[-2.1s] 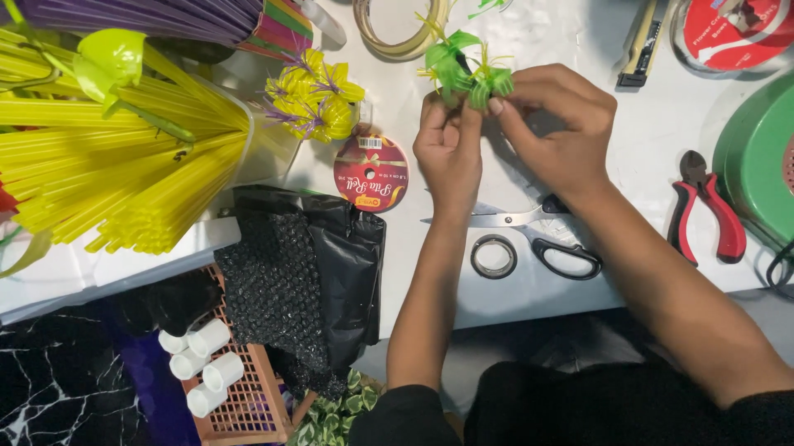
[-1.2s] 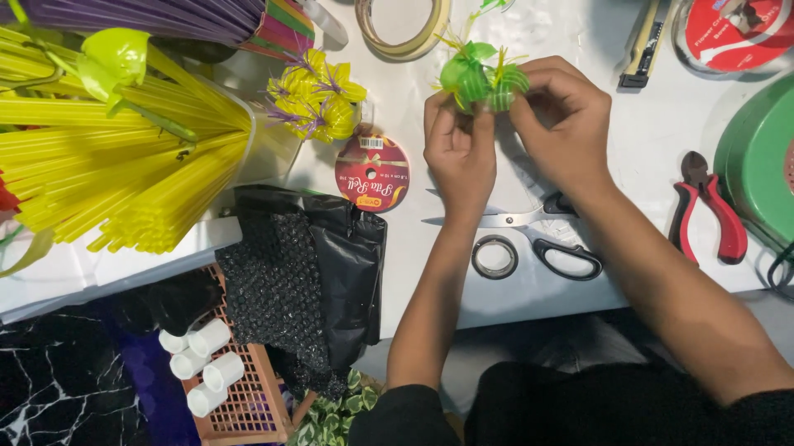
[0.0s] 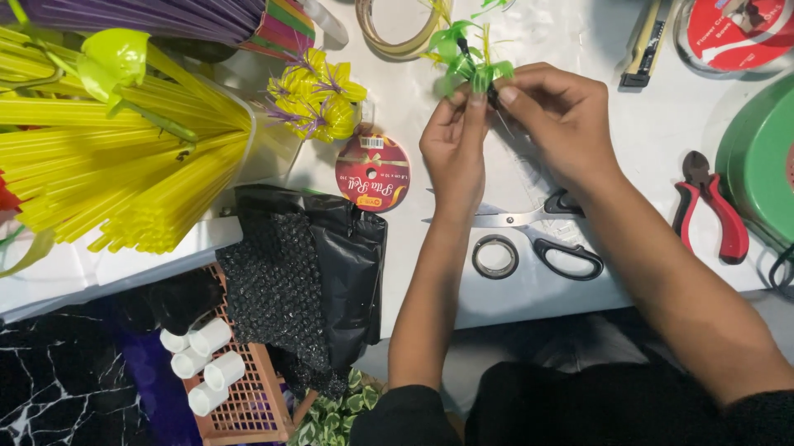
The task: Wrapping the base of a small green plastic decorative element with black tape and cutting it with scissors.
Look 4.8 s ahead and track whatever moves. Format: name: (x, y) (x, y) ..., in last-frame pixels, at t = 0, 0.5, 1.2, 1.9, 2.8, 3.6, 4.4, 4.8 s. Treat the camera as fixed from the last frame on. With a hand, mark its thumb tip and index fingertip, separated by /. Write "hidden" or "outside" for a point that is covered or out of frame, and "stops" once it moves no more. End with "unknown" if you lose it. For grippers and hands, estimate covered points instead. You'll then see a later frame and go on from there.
green plastic flower sprig: (469, 64) (480, 64) (485, 62) (484, 63) (474, 70) (479, 62) (496, 46) (499, 46)
left hand: (478, 98)/(479, 84) (489, 102)/(488, 88) (491, 101)/(490, 93) (488, 101)/(480, 82) (475, 104)/(470, 96) (476, 101)/(476, 90) (501, 106)/(494, 90) (502, 106)/(498, 93)
right hand: (501, 92)/(498, 85) (504, 97)/(503, 89) (504, 94)/(507, 92) (500, 96)/(502, 102) (490, 108)/(499, 107) (495, 103)/(501, 98) (507, 89)/(509, 84) (509, 94)/(509, 88)

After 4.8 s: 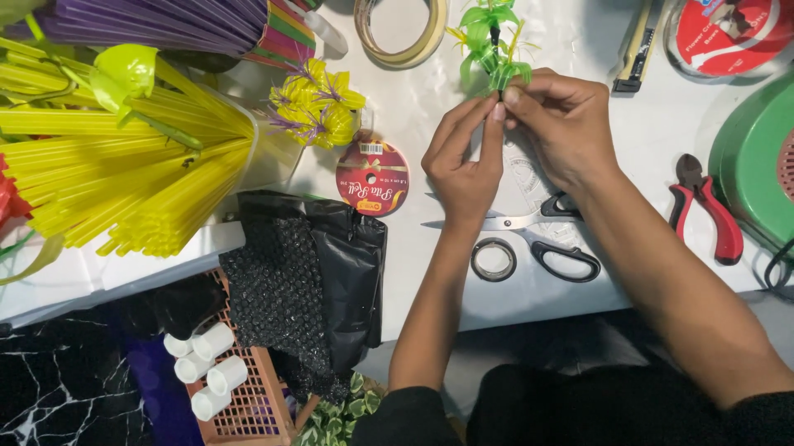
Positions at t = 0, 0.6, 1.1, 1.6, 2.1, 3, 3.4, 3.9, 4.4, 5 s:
green plastic flower sprig: (493, 52) (484, 49) (527, 55) (499, 52) (494, 58) (493, 62) (481, 96) (467, 50) (450, 62) (455, 72)
left hand: (496, 110)/(492, 98) (484, 107)/(480, 94) (501, 111)/(499, 101) (497, 111)/(495, 95) (493, 109)/(494, 98) (492, 108)/(490, 97) (473, 115)/(459, 91) (478, 102)/(477, 91) (480, 103)/(479, 107) (475, 109)/(473, 99)
right hand: (503, 98)/(503, 92) (496, 98)/(493, 96) (523, 91)/(517, 106) (507, 97)/(513, 100) (501, 101)/(499, 101) (504, 96)/(498, 100) (496, 100)/(499, 83) (488, 109)/(489, 101) (488, 106)/(487, 107) (489, 113)/(486, 108)

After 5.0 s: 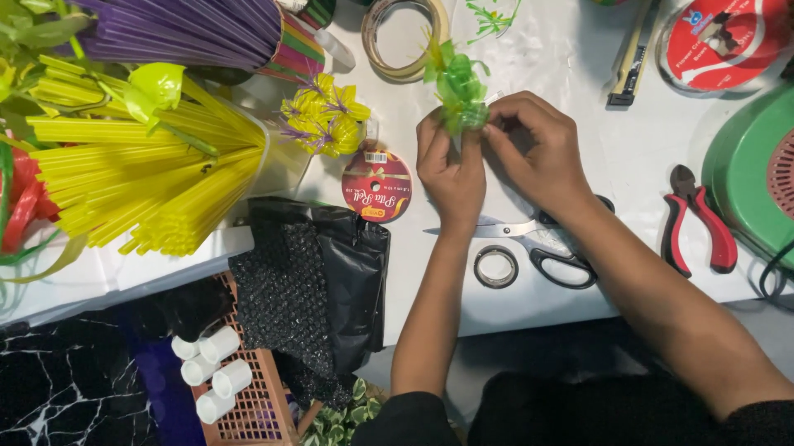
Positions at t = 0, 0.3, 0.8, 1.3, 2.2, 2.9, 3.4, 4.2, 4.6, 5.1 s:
green plastic flower sprig: (457, 87) (456, 80) (454, 76) (474, 81) (496, 82) (496, 69) (486, 72) (463, 78) (460, 84) (465, 84)
left hand: (476, 121)/(474, 112) (476, 124)/(476, 116) (462, 121)/(449, 107) (468, 115)/(471, 112) (482, 119)/(487, 118) (493, 120)/(489, 108) (478, 119)/(475, 109) (467, 118)/(462, 109) (470, 120)/(464, 114) (466, 118)/(467, 113)
right hand: (489, 125)/(486, 121) (482, 126)/(483, 126) (482, 132)/(483, 129) (486, 118)/(492, 106) (506, 105)/(500, 107) (510, 92)/(500, 102) (493, 108)/(495, 104) (485, 124)/(484, 115) (484, 124)/(486, 120) (477, 134)/(474, 127)

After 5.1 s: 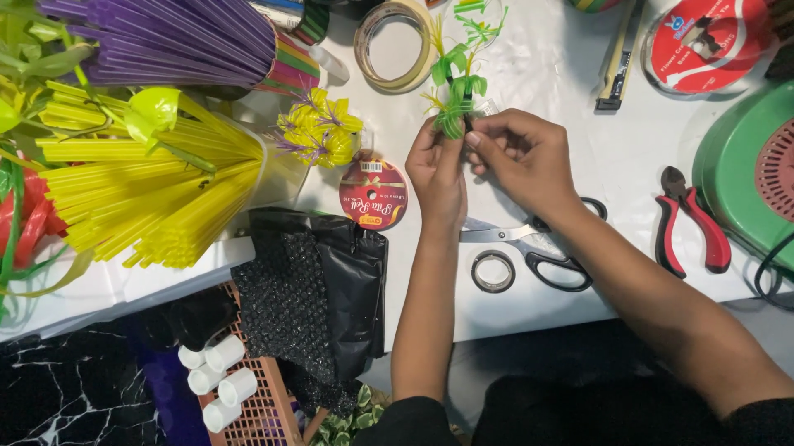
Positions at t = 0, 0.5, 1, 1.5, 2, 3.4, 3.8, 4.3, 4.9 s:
left hand: (457, 125)/(458, 120) (459, 131)/(460, 119) (466, 129)/(466, 126) (463, 127)/(469, 118) (473, 129)/(477, 124) (462, 134)/(463, 124) (461, 140)/(460, 135) (475, 126)/(464, 126) (467, 131)/(464, 130)

